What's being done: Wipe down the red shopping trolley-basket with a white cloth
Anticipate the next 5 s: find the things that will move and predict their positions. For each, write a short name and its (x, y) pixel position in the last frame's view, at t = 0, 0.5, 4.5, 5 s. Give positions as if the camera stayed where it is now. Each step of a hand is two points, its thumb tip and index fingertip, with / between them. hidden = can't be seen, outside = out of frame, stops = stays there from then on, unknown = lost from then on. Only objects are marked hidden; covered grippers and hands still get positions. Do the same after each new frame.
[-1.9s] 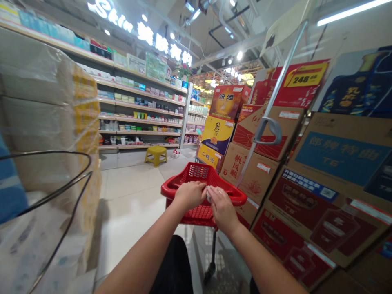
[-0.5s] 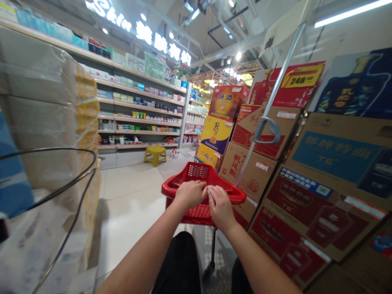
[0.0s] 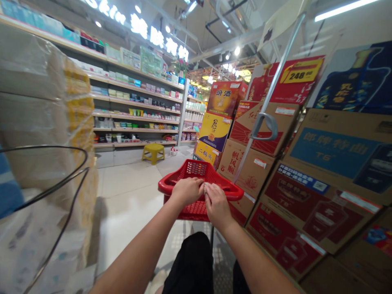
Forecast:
red shopping trolley-basket: (197, 183) (197, 182) (190, 192) (190, 190)
white cloth: (204, 189) (206, 188) (221, 194) (218, 192)
right hand: (209, 194)/(206, 184) (212, 193)/(208, 183) (220, 193)/(220, 197) (221, 192)/(220, 196)

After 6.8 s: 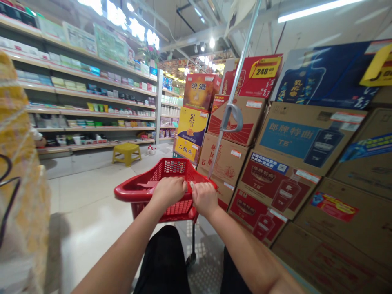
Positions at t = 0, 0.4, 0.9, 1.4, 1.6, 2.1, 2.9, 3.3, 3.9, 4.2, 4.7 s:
white cloth: (192, 186) (193, 186) (198, 188) (200, 185) (201, 190) (197, 183) (190, 193) (186, 199) (187, 195) stops
left hand: (186, 182)/(182, 185) (187, 181)/(182, 185) (186, 182)/(182, 186) (186, 182)/(182, 187) (187, 182)/(182, 186) (195, 185)/(190, 189) (181, 194)/(176, 196) (183, 196)/(177, 199) stops
right hand: (194, 186)/(195, 189) (196, 188)/(196, 188) (200, 185)/(201, 189) (202, 183)/(203, 189) (204, 190)/(202, 189) (197, 187)/(198, 191) (183, 193)/(185, 197) (187, 202)/(190, 204) (189, 198)/(191, 201) stops

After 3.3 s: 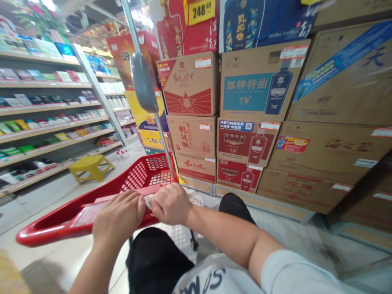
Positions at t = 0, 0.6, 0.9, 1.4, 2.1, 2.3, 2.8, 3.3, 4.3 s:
red shopping trolley-basket: (122, 196) (121, 191) (115, 191) (114, 195) (117, 195) (117, 195) (116, 195) (116, 196) (113, 195)
white cloth: (149, 201) (149, 195) (147, 197) (147, 196) (146, 198) (146, 199) (170, 217) (146, 199) (141, 199)
right hand: (150, 203)/(157, 202) (151, 198)/(158, 199) (150, 198)/(157, 200) (148, 199)/(156, 199) (146, 199)/(154, 199) (147, 203)/(155, 202) (146, 199)/(152, 201) (148, 202)/(155, 201) (142, 206)/(147, 205)

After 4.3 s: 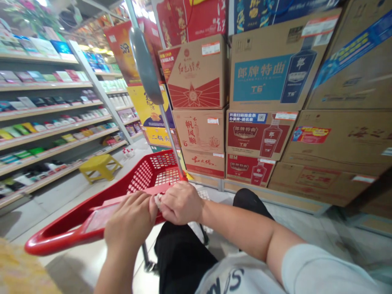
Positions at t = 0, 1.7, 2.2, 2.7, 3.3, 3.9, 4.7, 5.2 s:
red shopping trolley-basket: (129, 196) hidden (127, 181) (119, 183) (108, 192) (103, 193) (98, 201) (101, 196)
white cloth: (158, 199) (146, 186) (148, 188) (144, 191) (139, 198) (135, 205) (119, 219) (136, 198)
right hand: (161, 207)/(165, 205) (150, 184)/(154, 186) (151, 186)/(154, 188) (148, 188)/(153, 191) (145, 193)/(147, 197) (138, 201)/(148, 202) (119, 214)/(130, 214) (142, 193)/(140, 200)

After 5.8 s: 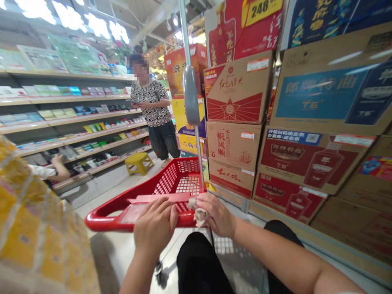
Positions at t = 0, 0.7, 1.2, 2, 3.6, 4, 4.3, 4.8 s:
red shopping trolley-basket: (165, 196) (161, 197) (160, 201) (155, 207) (154, 217) (154, 217) (154, 217) (152, 213)
white cloth: (198, 213) (181, 214) (183, 217) (181, 218) (181, 220) (182, 218) (183, 217) (183, 209)
left hand: (176, 208)/(177, 209) (176, 209)/(177, 211) (178, 211)/(179, 217) (104, 258)/(65, 256) unknown
right hand: (205, 220)/(196, 206) (189, 219)/(182, 214) (190, 217)/(185, 217) (188, 220)/(181, 215) (192, 221)/(182, 217) (192, 220)/(182, 216) (192, 219)/(183, 214) (185, 208)/(188, 215)

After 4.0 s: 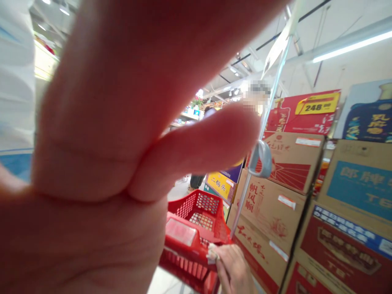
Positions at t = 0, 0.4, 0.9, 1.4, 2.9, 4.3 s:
white cloth: (213, 253) (213, 253) (211, 245) (213, 251) (219, 258) (229, 261)
right hand: (221, 262)/(213, 250) (220, 261)/(214, 249) (215, 245)/(213, 256) (217, 246)/(215, 254) (224, 263)/(219, 256) (236, 258)/(227, 248)

